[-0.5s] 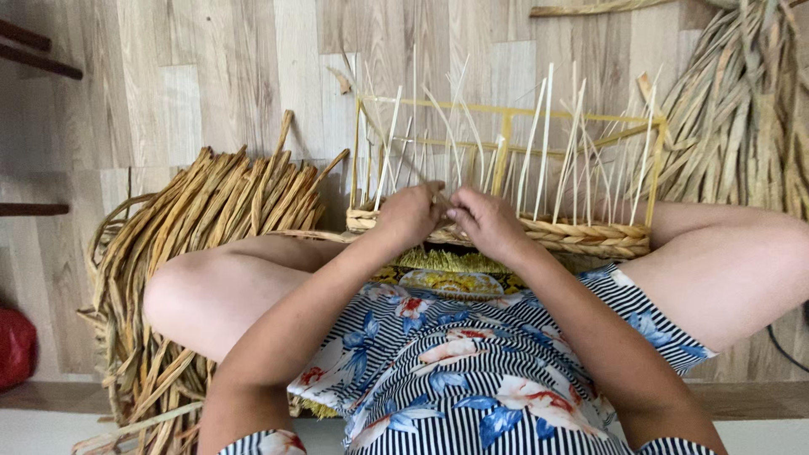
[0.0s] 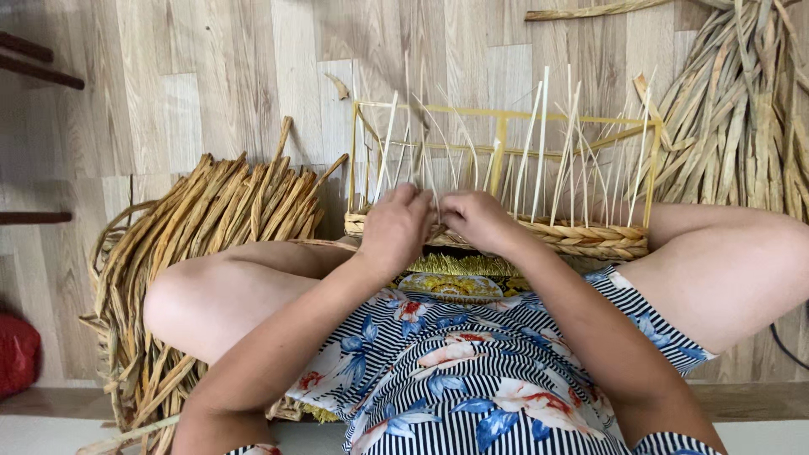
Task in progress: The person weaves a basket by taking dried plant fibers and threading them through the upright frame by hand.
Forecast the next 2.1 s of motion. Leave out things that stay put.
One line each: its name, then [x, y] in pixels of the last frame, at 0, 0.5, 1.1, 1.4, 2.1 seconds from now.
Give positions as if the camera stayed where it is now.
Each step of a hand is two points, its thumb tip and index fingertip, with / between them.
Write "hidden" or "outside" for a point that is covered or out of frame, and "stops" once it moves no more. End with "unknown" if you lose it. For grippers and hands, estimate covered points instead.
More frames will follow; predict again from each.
thin dried fiber strand: [411, 114] [334, 207] [324, 195] stops
left hand: [428, 207]/[426, 202] [242, 193]/[262, 184] [178, 256]/[172, 263] [183, 254]/[178, 257] [269, 195]/[278, 172]
right hand: [442, 216]/[442, 216] [451, 208]/[446, 209] [458, 205]/[456, 199] [460, 207]/[456, 200] [418, 212]/[408, 209]

